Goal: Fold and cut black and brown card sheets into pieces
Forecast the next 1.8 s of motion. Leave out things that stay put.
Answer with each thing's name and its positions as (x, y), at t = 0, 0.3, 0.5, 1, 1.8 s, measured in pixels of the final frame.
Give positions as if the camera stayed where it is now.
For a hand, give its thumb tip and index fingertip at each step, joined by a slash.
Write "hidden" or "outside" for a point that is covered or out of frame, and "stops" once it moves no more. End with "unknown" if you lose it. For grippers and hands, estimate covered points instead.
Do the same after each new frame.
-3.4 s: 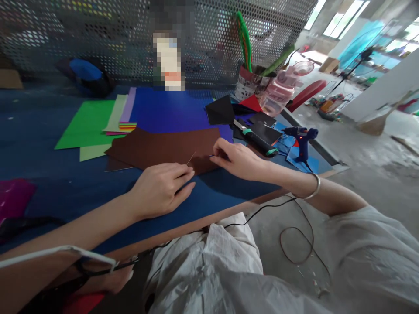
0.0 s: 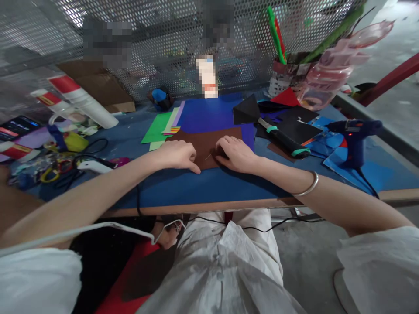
left hand: (199, 171)/(186, 167) (196, 148)/(188, 152) (198, 145)/(194, 147) (184, 145)/(178, 139) (198, 147)/(202, 139)
right hand: (218, 155)/(217, 151) (218, 155)/(215, 147) (216, 156)/(215, 148) (214, 159)/(214, 147) (217, 160)/(213, 143)

